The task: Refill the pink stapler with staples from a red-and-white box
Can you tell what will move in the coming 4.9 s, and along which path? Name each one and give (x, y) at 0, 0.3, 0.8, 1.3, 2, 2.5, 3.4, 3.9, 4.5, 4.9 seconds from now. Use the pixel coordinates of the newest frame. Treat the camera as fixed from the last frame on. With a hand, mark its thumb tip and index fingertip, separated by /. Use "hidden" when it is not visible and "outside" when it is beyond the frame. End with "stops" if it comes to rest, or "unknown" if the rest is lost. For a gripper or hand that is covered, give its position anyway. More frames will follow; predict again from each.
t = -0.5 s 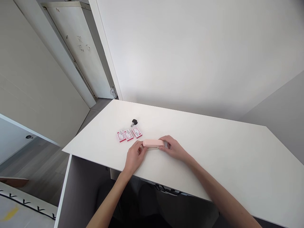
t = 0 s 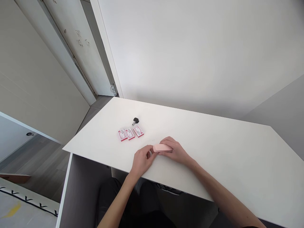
pink stapler: (162, 149) (163, 149) (163, 148) (165, 143) (167, 141) (166, 142) (167, 142) (169, 143) stops
red-and-white staple box: (138, 130) (138, 130) (138, 130) (138, 130) (138, 130) (138, 130) (138, 130) (141, 135) (136, 136) (149, 152)
left hand: (157, 151)/(156, 153) (158, 153)/(155, 156) (159, 153)/(159, 151) (156, 153)/(156, 149) (154, 151)/(152, 145) (152, 148)/(151, 142) (146, 146)/(141, 134) (149, 146)/(147, 136) (134, 144)/(131, 139) (146, 161)/(139, 147)
right hand: (159, 154)/(159, 148) (160, 156)/(159, 148) (163, 152)/(160, 145) (174, 134)/(170, 135) (183, 128)/(182, 126) (182, 131)/(180, 129) (184, 132)/(182, 131) (186, 137)/(188, 139) (180, 164)/(171, 164) (169, 160)/(161, 156)

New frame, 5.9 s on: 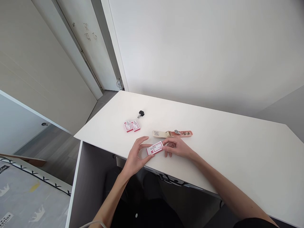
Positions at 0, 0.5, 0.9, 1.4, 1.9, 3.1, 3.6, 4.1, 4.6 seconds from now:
red-and-white staple box: (155, 148) (156, 144) (156, 143) (155, 144) (154, 141) (158, 143) (159, 139) stops
left hand: (153, 154)/(149, 138) (151, 151)/(150, 141) (151, 149)/(150, 141) (147, 150)/(149, 141) (147, 148)/(149, 142) (156, 148)/(155, 145) (159, 152)/(154, 143) (157, 149)/(154, 143) (156, 151)/(155, 146)
right hand: (162, 148)/(160, 148) (164, 143)/(163, 143) (164, 145)/(164, 145) (164, 145)/(163, 146) (165, 143)/(164, 142) (166, 141)/(165, 141) (168, 138)/(167, 137) (168, 139)/(167, 140) (169, 137)/(169, 137)

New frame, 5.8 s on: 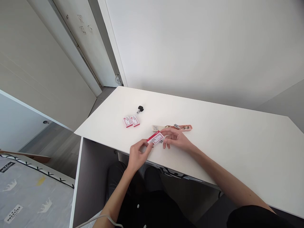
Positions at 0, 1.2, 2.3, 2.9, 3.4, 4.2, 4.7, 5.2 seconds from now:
pink stapler: (172, 128) (172, 128) (172, 128) (172, 130) (169, 131) (167, 130) stops
red-and-white staple box: (155, 139) (144, 118) stops
left hand: (153, 144)/(152, 145) (146, 132)/(147, 129) (155, 136)/(157, 127) (155, 135)/(157, 126) (154, 133)/(154, 128) stops
right hand: (164, 141)/(159, 133) (160, 145)/(161, 140) (161, 141)/(161, 140) (166, 139)/(163, 136) (170, 136)/(167, 136) (190, 125)/(181, 124) (183, 123)/(179, 119) (179, 126)/(176, 126)

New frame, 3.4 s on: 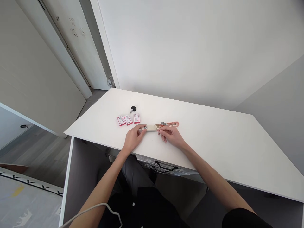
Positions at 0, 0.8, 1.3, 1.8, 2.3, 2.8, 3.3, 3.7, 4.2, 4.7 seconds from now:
left hand: (146, 130)/(146, 126) (144, 128)/(144, 125) (144, 128)/(144, 126) (144, 128)/(143, 126) (144, 128)/(143, 125) (144, 128)/(144, 126) (144, 128)/(143, 126) (143, 128)/(142, 125) (145, 130)/(144, 126) (150, 137)/(152, 132)
right hand: (160, 131)/(157, 132) (176, 120)/(169, 120) (171, 119)/(168, 117) (167, 122)/(165, 122) (166, 123)/(164, 123) (165, 125)/(163, 125) (166, 123)/(164, 124) (175, 115)/(171, 123) (170, 121)/(169, 116) (167, 125)/(166, 122)

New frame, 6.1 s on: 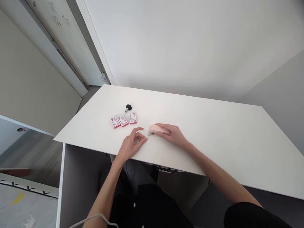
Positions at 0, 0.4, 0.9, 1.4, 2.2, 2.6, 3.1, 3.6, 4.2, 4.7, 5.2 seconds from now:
pink stapler: (159, 130) (168, 122) stops
red-and-white staple box: (133, 118) (133, 118) (142, 120) (161, 127) (161, 127) (161, 127) (161, 127) hidden hidden hidden hidden
red-and-white staple box: (123, 120) (123, 120) (123, 120) (123, 120) (131, 122) (139, 124) (161, 123) (164, 125) hidden hidden hidden
red-and-white staple box: (115, 122) (115, 122) (115, 122) (115, 122) (124, 127) (133, 126) (154, 124) (161, 120) stops
left hand: (146, 139)/(144, 130) (141, 134)/(139, 127) (146, 135)/(144, 122) (150, 135)/(150, 122) (133, 129)/(129, 116) (143, 130)/(138, 115) (164, 133)/(160, 111) (168, 121)/(162, 107) (158, 117)/(157, 111) (163, 122)/(159, 115) (166, 132)/(162, 113)
right hand: (158, 134)/(155, 125) (172, 119)/(173, 109) (168, 122)/(170, 110) (169, 121)/(169, 111) (169, 121)/(169, 111) (169, 120)/(169, 111) (169, 118)/(168, 111) stops

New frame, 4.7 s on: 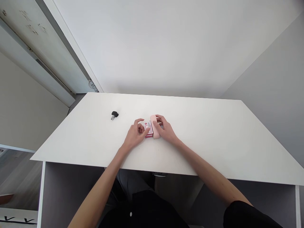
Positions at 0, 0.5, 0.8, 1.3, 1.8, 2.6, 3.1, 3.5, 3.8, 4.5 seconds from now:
black-headed keys: (114, 115) (114, 115) (114, 115) (114, 115) (114, 115) (134, 119) (146, 121) (145, 123) (145, 123) hidden
left hand: (149, 128)/(145, 121) (152, 138)/(147, 119) (152, 137)/(148, 119) (152, 136)/(148, 120) (135, 122)/(132, 115) (128, 126)/(137, 117) (137, 129)/(148, 120) (135, 126)/(140, 116) (126, 130)/(130, 123) (113, 139)/(116, 135)
right hand: (154, 122)/(154, 117) (154, 121)/(154, 117) (154, 122)/(154, 117) (154, 121)/(154, 117) (154, 121)/(154, 117) (154, 122)/(154, 117) (154, 121)/(154, 117) (154, 122)/(153, 117) (155, 123)/(154, 117) (150, 144)/(136, 133)

